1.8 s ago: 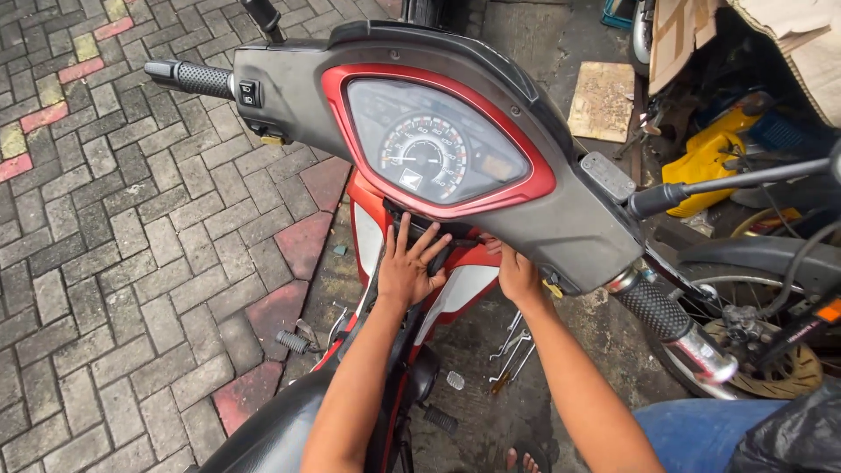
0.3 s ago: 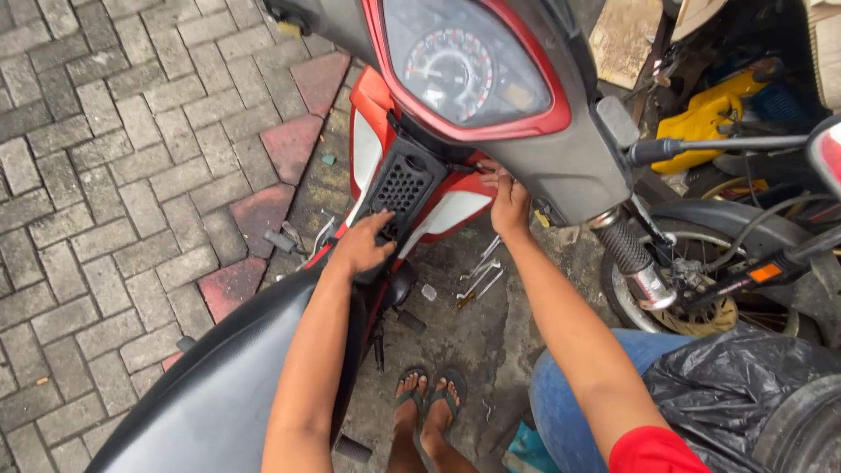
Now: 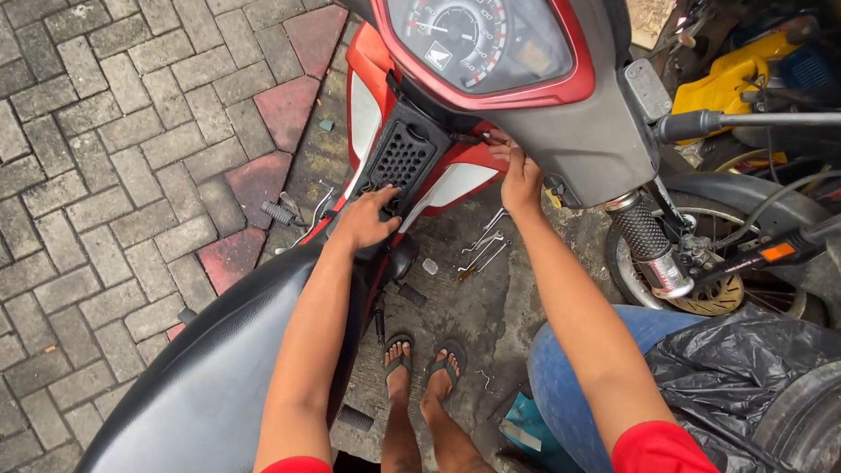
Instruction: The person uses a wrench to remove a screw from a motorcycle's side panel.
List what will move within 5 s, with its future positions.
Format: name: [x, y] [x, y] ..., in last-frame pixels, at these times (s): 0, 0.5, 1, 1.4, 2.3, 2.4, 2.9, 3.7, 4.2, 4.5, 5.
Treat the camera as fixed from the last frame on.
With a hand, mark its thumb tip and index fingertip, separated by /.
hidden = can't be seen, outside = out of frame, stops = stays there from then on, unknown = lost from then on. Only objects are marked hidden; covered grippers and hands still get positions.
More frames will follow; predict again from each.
silver metal wrench: [499, 142] [500, 146] [502, 148] [502, 154] [491, 147] [493, 145] [491, 141] [498, 146] [501, 188] [505, 207] [505, 214]
left hand: [399, 222]/[397, 190] [404, 224]/[408, 195] [399, 224]/[403, 199] [394, 218]/[395, 197] [397, 216]/[396, 197] [398, 218]/[398, 196] [403, 210]/[403, 191] [401, 206]/[398, 186] [402, 226]/[399, 205] [405, 254]/[399, 238] [382, 221]/[381, 205]
right hand: [513, 140]/[495, 141] [508, 137]/[493, 142] [508, 146]/[501, 143] [510, 151]/[505, 147] [501, 146]/[497, 143] [504, 144]/[500, 142] [504, 137]/[497, 142] [510, 146]/[504, 153] [513, 184]/[509, 183] [511, 201]/[509, 200] [508, 209]/[502, 210]

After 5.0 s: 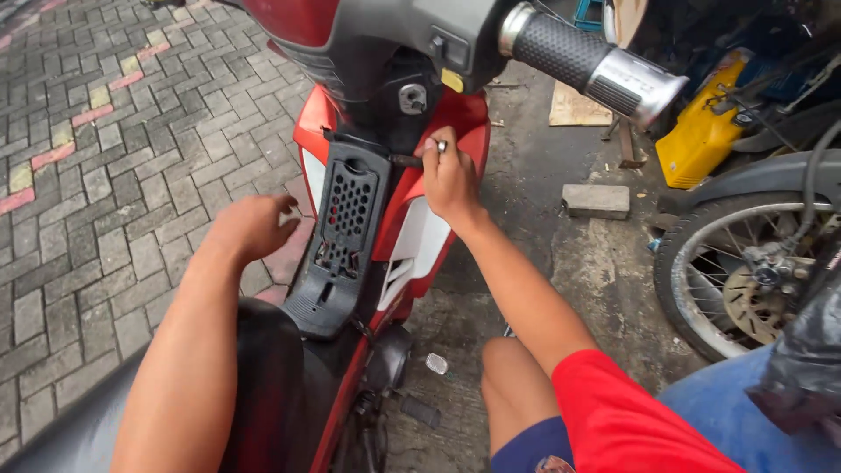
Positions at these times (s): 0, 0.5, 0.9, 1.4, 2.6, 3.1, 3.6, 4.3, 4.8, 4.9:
silver metal wrench: [432, 152] [396, 161] [385, 158] [408, 106] [400, 90] [397, 91] [384, 157] [406, 83] [404, 79] [392, 82]
left hand: [292, 224]/[289, 209] [228, 280]/[214, 258] [266, 295]/[251, 280] [219, 266]/[205, 250] [289, 280]/[285, 256] [310, 276]/[302, 258] [291, 250]/[281, 230] [302, 245]/[305, 199] [301, 248]/[305, 207] [304, 249]/[306, 210]
right hand: [432, 142]/[428, 150] [388, 162]/[380, 163] [370, 192]/[368, 189] [416, 93]/[402, 103] [405, 61]/[394, 74] [395, 73]/[383, 85] [369, 186]/[367, 187] [413, 56]/[403, 64] [413, 49]/[403, 59] [390, 59]/[381, 71]

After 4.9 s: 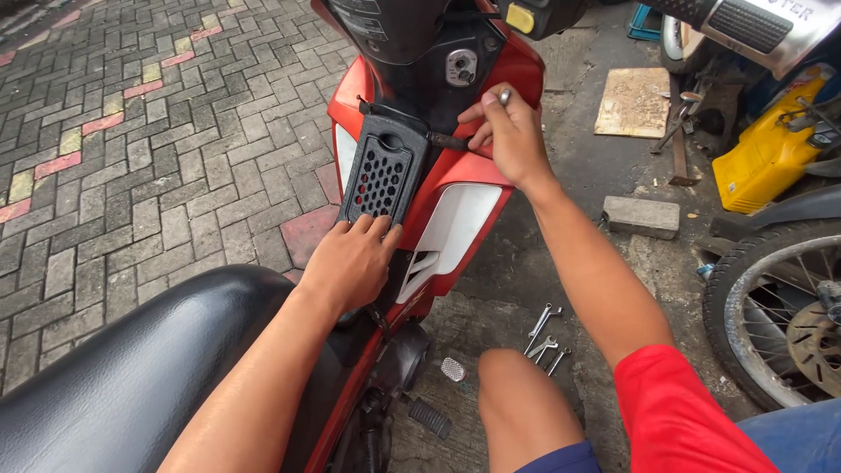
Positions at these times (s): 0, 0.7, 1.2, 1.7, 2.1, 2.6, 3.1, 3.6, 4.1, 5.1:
silver metal wrench: [489, 120] [479, 128] [456, 182] [465, 172] [472, 183] [490, 139] [468, 128] [463, 130] [438, 158] [474, 111]
left hand: [380, 259]/[391, 224] [377, 267]/[382, 242] [376, 268]/[379, 244] [375, 268]/[375, 245] [372, 268]/[372, 245] [371, 273]/[370, 250] [369, 265]/[366, 251] [370, 264]/[366, 250] [372, 273]/[370, 248] [368, 264]/[364, 252]
right hand: [491, 99]/[481, 110] [475, 128]/[486, 102] [444, 217]/[440, 211] [455, 186]/[454, 182] [461, 208]/[466, 200] [501, 127]/[501, 126] [463, 112]/[465, 110] [456, 117]/[462, 113] [421, 154]/[429, 148] [473, 87]/[481, 88]

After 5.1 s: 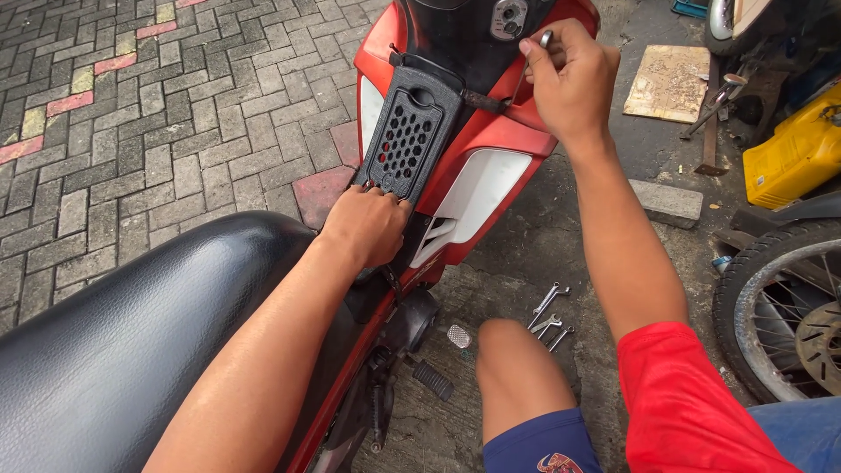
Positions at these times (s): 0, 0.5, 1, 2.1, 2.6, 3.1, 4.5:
silver metal wrench: [526, 72] [532, 89] [529, 90] [513, 144] [542, 99] [516, 97] [528, 102]
right hand: [528, 45]/[537, 46] [536, 67]/[546, 70] [534, 70]/[543, 75] [501, 166]/[505, 159] [552, 90]/[559, 87] [504, 90]/[510, 86] [528, 95]/[536, 90]

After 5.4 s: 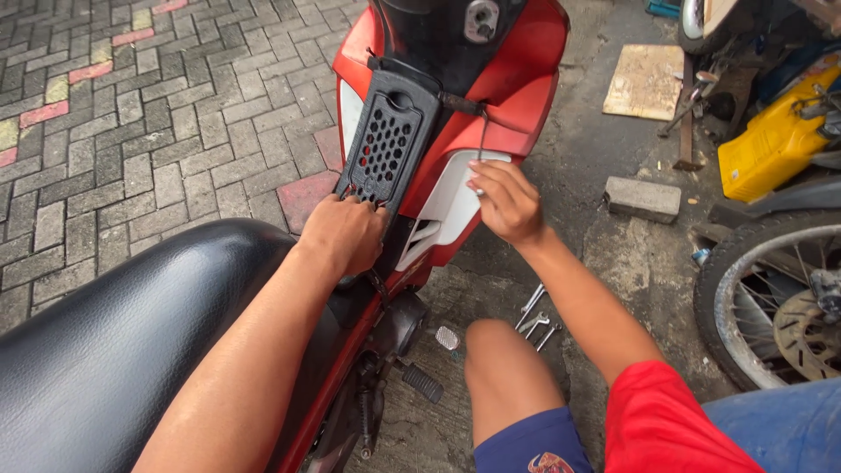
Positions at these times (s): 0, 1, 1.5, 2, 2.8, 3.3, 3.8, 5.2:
silver metal wrench: [481, 150] [501, 75] [501, 77] [499, 84] [478, 140] [473, 147] [473, 149] [510, 72]
right hand: [468, 178]/[469, 175] [503, 55]/[512, 54] [504, 61]/[510, 58] [499, 74]/[505, 71] [470, 156]/[464, 158] [458, 175]/[461, 174] [462, 178]/[460, 179] [519, 49]/[528, 47]

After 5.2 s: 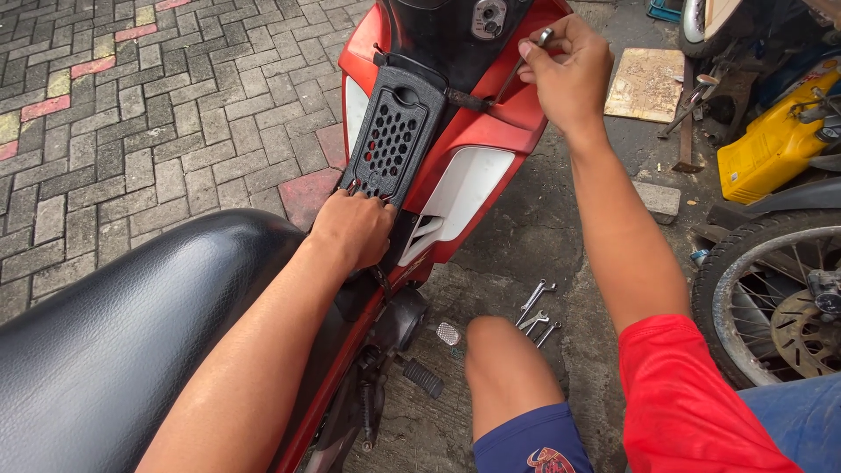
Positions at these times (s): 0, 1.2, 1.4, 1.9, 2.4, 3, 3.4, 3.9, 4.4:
silver metal wrench: [518, 68] [505, 87] [505, 94] [480, 145] [514, 127] [527, 78] [516, 66] [500, 76] [497, 123]
right hand: [527, 46]/[536, 44] [506, 82]/[510, 72] [504, 93]/[509, 80] [461, 177]/[463, 178] [522, 135]/[530, 132] [541, 62]/[549, 55] [525, 45]/[530, 39] [499, 69]/[504, 61] [487, 127]/[487, 121]

